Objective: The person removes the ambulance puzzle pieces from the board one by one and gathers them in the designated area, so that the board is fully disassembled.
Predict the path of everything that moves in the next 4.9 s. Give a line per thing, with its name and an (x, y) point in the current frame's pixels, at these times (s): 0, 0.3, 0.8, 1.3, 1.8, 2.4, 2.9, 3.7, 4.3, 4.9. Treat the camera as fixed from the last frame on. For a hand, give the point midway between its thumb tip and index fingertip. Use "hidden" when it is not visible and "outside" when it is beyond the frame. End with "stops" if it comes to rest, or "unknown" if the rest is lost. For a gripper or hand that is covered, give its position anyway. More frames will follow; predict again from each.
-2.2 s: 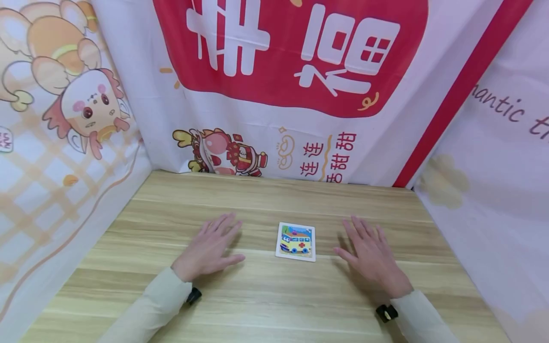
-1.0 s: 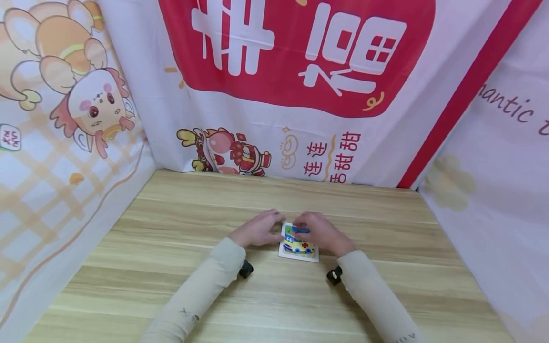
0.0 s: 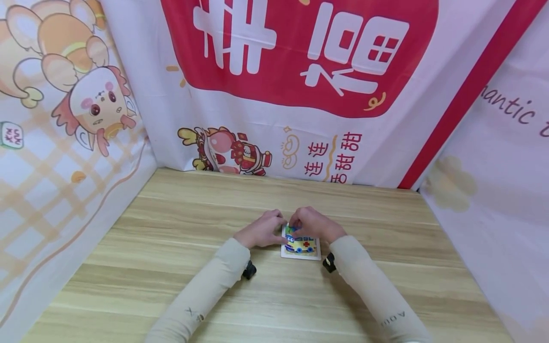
green corner puzzle piece: (290, 231) (290, 231) (290, 230) (290, 230) (290, 229) (290, 230) (324, 216) (336, 223) hidden hidden
right hand: (286, 232) (285, 232) (288, 230) (288, 230) (288, 228) (290, 226) (323, 213) (335, 218) (325, 219) (300, 233)

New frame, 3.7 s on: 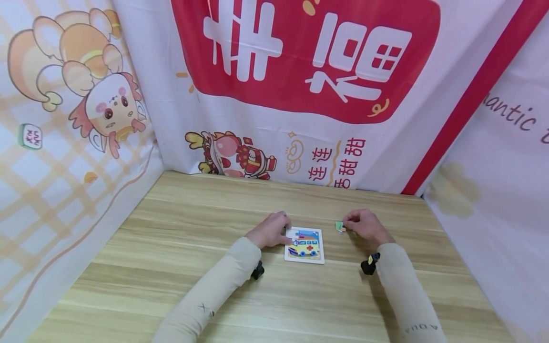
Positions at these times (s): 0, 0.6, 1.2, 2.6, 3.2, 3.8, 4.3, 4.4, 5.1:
blue and red edge puzzle piece: (305, 234) (305, 234) (305, 234) (304, 234) (303, 233) (303, 233) (303, 233) (307, 230) (347, 222)
left hand: (288, 236) (287, 236) (288, 236) (297, 237) stops
right hand: (339, 222) (328, 222) (303, 236) (303, 235) (303, 234) (302, 232) (304, 230) (307, 228) (347, 220)

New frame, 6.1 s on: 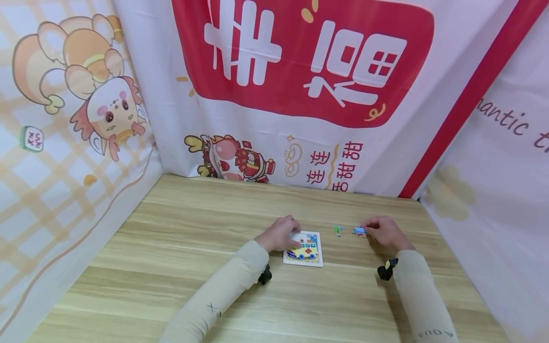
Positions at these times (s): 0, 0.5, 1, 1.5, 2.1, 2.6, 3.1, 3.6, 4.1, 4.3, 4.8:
blue corner puzzle piece: (313, 239) (313, 239) (313, 239) (313, 239) (313, 239) (312, 238) (312, 237) (312, 236) (342, 226) (361, 226) (382, 234)
right hand: (358, 228) (349, 228) (314, 235) (310, 240) (309, 239) (309, 239) (309, 238) (310, 231) (342, 222) (360, 222) (380, 229)

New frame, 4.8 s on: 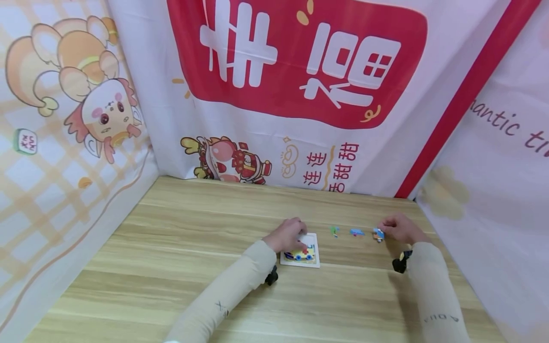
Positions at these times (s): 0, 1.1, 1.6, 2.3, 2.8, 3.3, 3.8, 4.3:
ambulance windshield puzzle piece: hidden hidden (291, 247) (289, 245) (290, 245) (290, 244) (289, 244) (295, 235)
left hand: (303, 240) (302, 238) (288, 241) (285, 246) stops
right hand: (376, 229) (351, 223) (304, 238) (288, 247) (288, 248) (287, 243) (288, 241) (296, 230)

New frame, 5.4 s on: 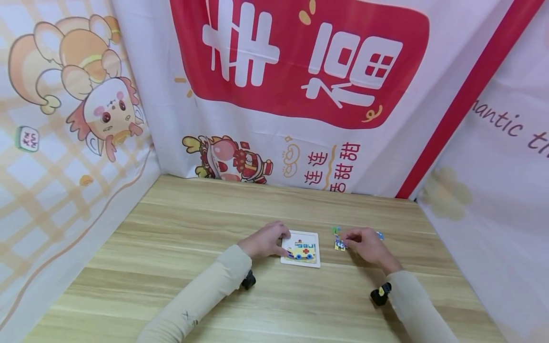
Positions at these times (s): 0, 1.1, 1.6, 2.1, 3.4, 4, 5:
yellow center puzzle piece: (300, 248) (300, 248) (300, 247) (299, 247) (339, 237) (362, 247) hidden
right hand: (338, 239) (300, 241) (298, 244) (300, 243) (336, 231) (358, 239) (328, 239)

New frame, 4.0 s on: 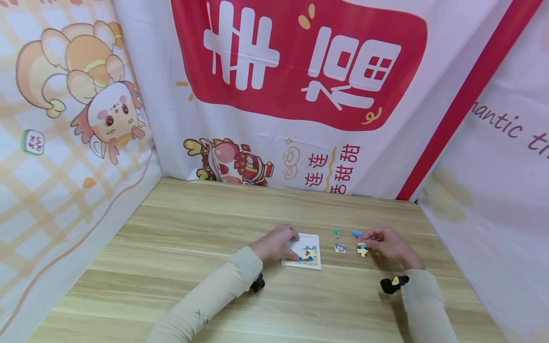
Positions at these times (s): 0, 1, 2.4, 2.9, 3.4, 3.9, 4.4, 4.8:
red cross puzzle piece: (311, 251) (311, 251) (311, 250) (310, 249) (314, 238) (355, 232) (382, 251) (383, 253)
right hand: (358, 240) (329, 240) (310, 248) (312, 245) (316, 237) (357, 231) (383, 248) (384, 250)

